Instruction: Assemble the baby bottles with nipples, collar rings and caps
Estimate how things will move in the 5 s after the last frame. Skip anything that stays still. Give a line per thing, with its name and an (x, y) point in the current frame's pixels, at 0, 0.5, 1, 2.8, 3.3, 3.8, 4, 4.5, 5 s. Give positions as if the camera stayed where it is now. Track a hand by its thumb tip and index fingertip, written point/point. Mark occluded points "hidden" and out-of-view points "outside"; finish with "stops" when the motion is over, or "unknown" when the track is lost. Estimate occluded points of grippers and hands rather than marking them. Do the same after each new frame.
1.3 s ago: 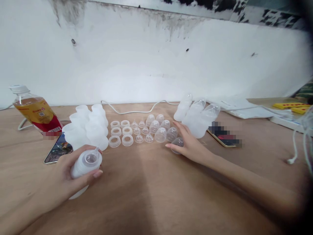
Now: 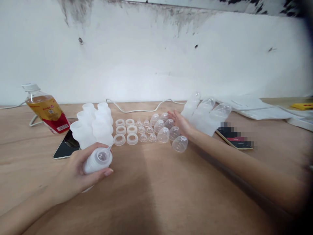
frosted baby bottle body: (91, 166) (138, 157) (140, 156) (79, 151) stops
translucent collar ring: (102, 157) (145, 155) (149, 154) (143, 164) (136, 158) (133, 152) stops
clear silicone nipple: (104, 154) (153, 150) (157, 149) (145, 160) (144, 149) (147, 147) stops
left hand: (112, 164)/(109, 155) (146, 164)/(145, 136) (150, 167)/(148, 130) unknown
right hand: (175, 109)/(167, 110) (137, 155)/(143, 151) (146, 157)/(142, 144) (143, 163)/(142, 160) (146, 147)/(145, 151) (146, 149)/(145, 143) (145, 148)/(146, 143) (150, 140)/(151, 130) (213, 120)/(227, 113)

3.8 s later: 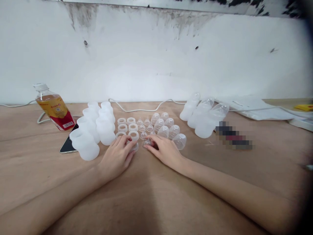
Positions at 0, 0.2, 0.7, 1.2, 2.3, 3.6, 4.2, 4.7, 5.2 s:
frosted baby bottle body: (206, 126) (206, 126) (206, 126) (208, 128) (136, 162) (122, 150) (137, 157) (136, 158) (124, 151)
clear dome cap: (221, 110) (221, 110) (221, 110) (222, 113) (154, 153) (167, 141) stops
translucent collar ring: (216, 116) (216, 116) (216, 116) (218, 118) (145, 158) (131, 147) (143, 154) (143, 156) (153, 139)
clear silicone nipple: hidden hidden hidden hidden (152, 154) (138, 144) (149, 154) (151, 155) (164, 137)
left hand: (133, 150)/(137, 143) (132, 150)/(137, 143) (133, 150)/(137, 144) (134, 151)/(139, 141) (149, 169)/(146, 147) (138, 157)/(133, 137) (141, 161)/(146, 135) (145, 166)/(147, 135) (134, 166)/(135, 146)
right hand: (146, 145)/(145, 140) (145, 144)/(146, 140) (150, 137)/(151, 127) (211, 118)/(225, 112) (146, 148)/(154, 151) (159, 144)/(153, 122) (140, 162)/(133, 148) (141, 162)/(137, 154) (159, 144)/(147, 143)

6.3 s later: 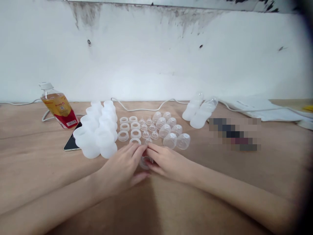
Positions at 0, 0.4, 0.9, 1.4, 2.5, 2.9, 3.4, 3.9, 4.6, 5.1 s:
frosted baby bottle body: (199, 118) (199, 118) (199, 118) (199, 118) (142, 159) (139, 163) (132, 162) (146, 169) (146, 169) (144, 183)
clear dome cap: (211, 103) (211, 103) (211, 103) (211, 103) (160, 150) (156, 157) (191, 151) stops
translucent collar ring: (145, 162) (134, 167) (123, 145) stops
translucent collar ring: (207, 108) (207, 108) (207, 108) (207, 108) (150, 154) (146, 160) (138, 160) (152, 163) (154, 167) (156, 175)
clear silicone nipple: (148, 159) (148, 155) (157, 143) stops
clear silicone nipple: hidden hidden hidden hidden (158, 150) (155, 158) (147, 157) (153, 160) (163, 164) (165, 170)
left hand: (148, 170)/(147, 153) (133, 170)/(132, 163) (123, 147)/(126, 145) (123, 144)/(127, 143) (145, 166)/(151, 142) (148, 167)/(145, 153) (147, 171)/(142, 154) (149, 172)/(159, 143) (160, 189)/(158, 138) (162, 206)/(162, 159)
right hand: (146, 163)/(145, 159) (152, 157)/(151, 156) (159, 145)/(160, 144) (165, 128)/(164, 121) (147, 153)/(151, 151) (152, 163)/(151, 153) (186, 154)/(195, 148) (147, 164)/(155, 167) (153, 178)/(145, 156) (161, 194)/(155, 199)

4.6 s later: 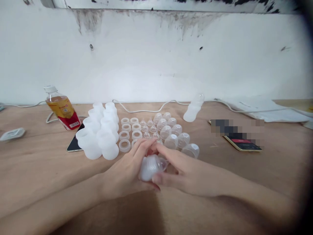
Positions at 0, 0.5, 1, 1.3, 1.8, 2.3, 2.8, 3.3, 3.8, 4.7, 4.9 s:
frosted baby bottle body: (146, 170) (145, 183) (79, 172) (82, 158) stops
translucent collar ring: (155, 167) (155, 175) (154, 167) (152, 170) (152, 170) (143, 163) (141, 155) stops
clear silicone nipple: (163, 164) (165, 171) (156, 169) (153, 169) (152, 165) (152, 154) stops
left hand: (160, 189)/(158, 139) (162, 206)/(162, 159) (85, 170)/(75, 153) (90, 154)/(77, 139) (137, 192)/(139, 168) (143, 168)/(145, 161) (137, 160)/(139, 156) (136, 161)/(136, 159) (133, 155)/(135, 143) (110, 142)/(119, 127) (110, 141)/(119, 127)
right hand: (153, 178)/(146, 157) (161, 194)/(155, 198) (160, 175)/(151, 170) (150, 184)/(146, 167) (149, 164)/(151, 160) (150, 156)/(149, 149) (153, 156)/(150, 149) (152, 155)/(150, 148) (152, 155)/(150, 145) (187, 100)/(192, 93) (192, 101)/(194, 92)

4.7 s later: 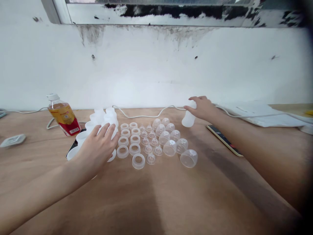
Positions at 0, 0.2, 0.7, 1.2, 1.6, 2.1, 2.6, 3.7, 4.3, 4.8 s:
frosted baby bottle body: (189, 119) (189, 117) (152, 136) (131, 172) (120, 172) (127, 176) (144, 170) (102, 163) (100, 157) (101, 155)
clear dome cap: (194, 104) (195, 104) (171, 129) (206, 124) (166, 159) (174, 159) hidden hidden hidden (174, 160)
translucent collar ring: (192, 109) (193, 108) (160, 132) (141, 166) (130, 164) (137, 168) (151, 163) (155, 163) (154, 160) (147, 191)
clear silicone nipple: hidden hidden (168, 129) (152, 159) (138, 157) (145, 163) (159, 158) (167, 161) (163, 159) hidden
left hand: (109, 148)/(118, 133) (109, 148)/(118, 133) (156, 144)/(156, 126) (147, 175)/(141, 165) (137, 174)/(131, 168) (141, 183)/(136, 165) (147, 176)/(149, 150) (102, 161)/(101, 148) (99, 153)/(101, 142) (155, 200)/(151, 192)
right hand: (185, 106)/(189, 100) (189, 107)/(191, 98) (151, 130)/(165, 126) (190, 122)/(182, 129) (164, 163)/(168, 154) (165, 165)/(171, 150) (157, 168)/(144, 162) (164, 164)/(148, 163) (159, 166)/(152, 153) (147, 197)/(149, 192)

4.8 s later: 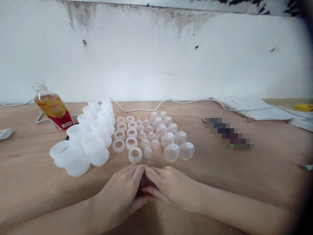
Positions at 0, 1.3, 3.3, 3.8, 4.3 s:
translucent collar ring: (144, 183) (120, 157) stops
left hand: (151, 192)/(147, 184) (119, 160)/(134, 156) unknown
right hand: (144, 189)/(146, 184) (150, 155)/(153, 147) unknown

